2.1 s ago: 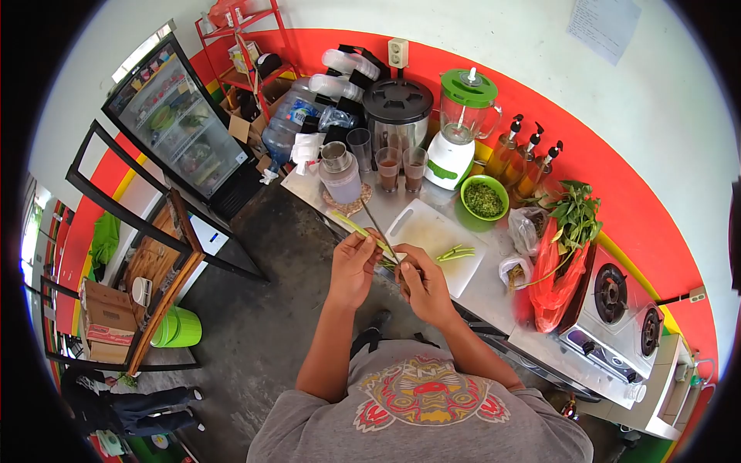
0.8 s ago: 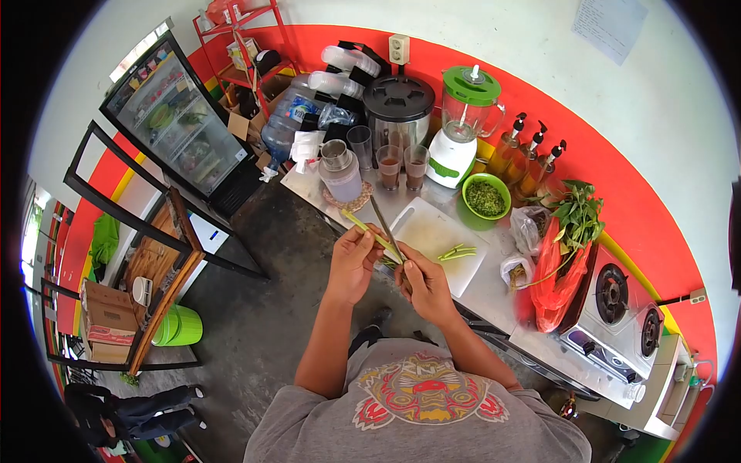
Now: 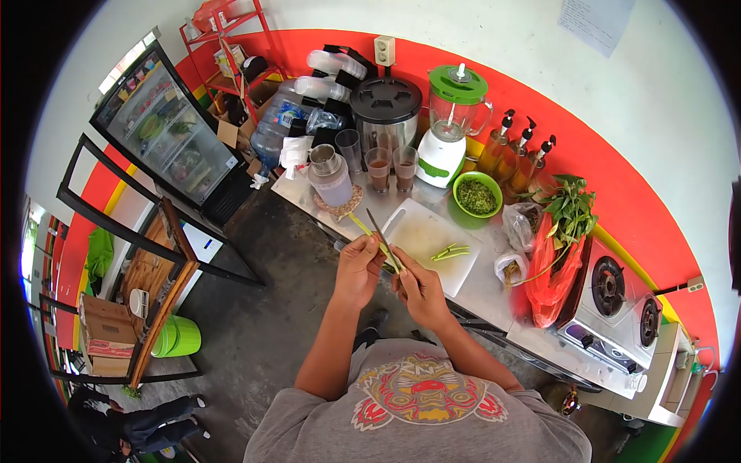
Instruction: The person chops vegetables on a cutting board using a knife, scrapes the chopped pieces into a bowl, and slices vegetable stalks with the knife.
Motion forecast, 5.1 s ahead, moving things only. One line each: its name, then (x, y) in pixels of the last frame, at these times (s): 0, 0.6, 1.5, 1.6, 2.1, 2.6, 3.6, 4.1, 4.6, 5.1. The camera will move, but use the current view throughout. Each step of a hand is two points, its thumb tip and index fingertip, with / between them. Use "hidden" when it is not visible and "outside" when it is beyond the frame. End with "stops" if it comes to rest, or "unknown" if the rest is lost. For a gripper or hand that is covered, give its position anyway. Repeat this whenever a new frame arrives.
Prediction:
kitchen knife: (384, 242) (378, 247) (387, 243) (391, 238) (389, 227) (380, 220) (329, 193) (297, 199) (351, 188) (402, 214)
long green vegetable stalk: (375, 240) (365, 237) (388, 249) (394, 247) (390, 231) (382, 230) (334, 206) (308, 210) (351, 212) (406, 225)
left hand: (369, 238)/(379, 242) (351, 223)/(356, 222) (378, 231)/(385, 233) (382, 228)/(388, 230) (379, 213)/(385, 216) (374, 208)/(381, 207) (317, 186)/(321, 183) (290, 197)/(295, 190) (338, 193)/(352, 192) (400, 231)/(405, 234)
right hand: (402, 271)/(392, 249) (397, 276)/(387, 253) (398, 269)/(393, 241) (402, 266)/(397, 239) (396, 250)/(394, 229) (384, 245)/(389, 227) (337, 213)/(332, 197) (307, 213)/(301, 198) (361, 209)/(362, 188) (406, 234)/(417, 217)

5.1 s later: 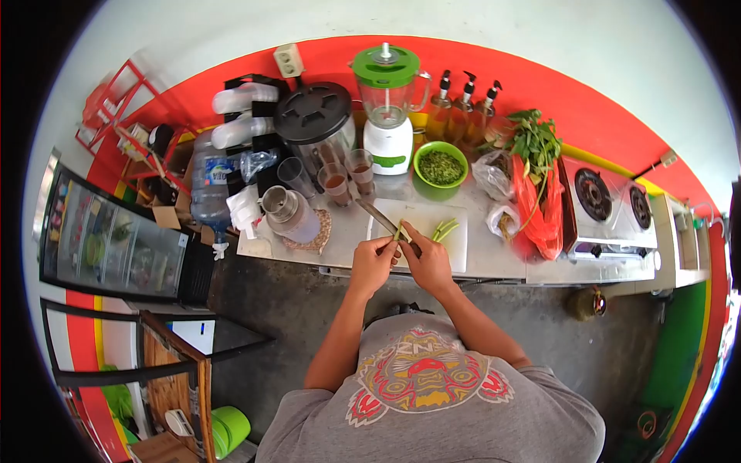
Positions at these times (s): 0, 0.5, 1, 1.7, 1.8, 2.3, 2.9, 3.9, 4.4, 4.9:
kitchen knife: (389, 226) (441, 218) (474, 247) (420, 222) (417, 218) (391, 228) (396, 222) (403, 218) stops
long green vegetable stalk: (398, 235) (402, 232) (422, 236) (402, 212) (398, 210) (371, 194) (388, 198) (405, 197) (407, 204) (411, 217)
left hand: (395, 244)/(400, 243) (402, 236)/(402, 237) (417, 233)/(414, 234) (402, 222)/(404, 218) (399, 226)/(402, 223) (380, 210)/(383, 211) (395, 214)/(397, 208) (407, 224)/(406, 218) (407, 229)/(408, 222) (412, 242)/(412, 229)
right hand: (403, 244)/(405, 222) (444, 233)/(446, 227) (475, 249)/(473, 249) (409, 238)/(409, 242) (407, 234)/(407, 239) (405, 243)/(402, 245) (408, 239)/(408, 237) (417, 238)/(418, 235) (415, 236)/(415, 225) (420, 240)/(415, 222)

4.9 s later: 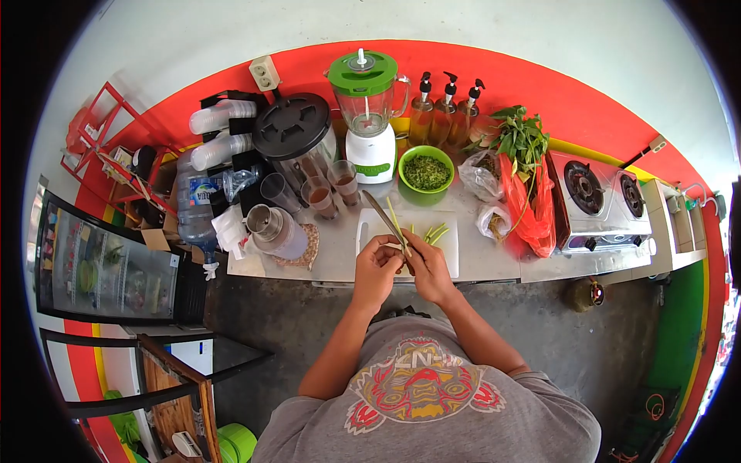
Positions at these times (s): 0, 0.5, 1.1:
kitchen knife: (390, 225) (391, 236) (398, 244)
long green vegetable stalk: (398, 228) (395, 237) (401, 244)
left hand: (400, 255)/(400, 241) (382, 237)/(388, 241) (397, 227)/(400, 240)
right hand: (409, 252)/(402, 233) (409, 261)/(400, 245) (417, 270)/(407, 253)

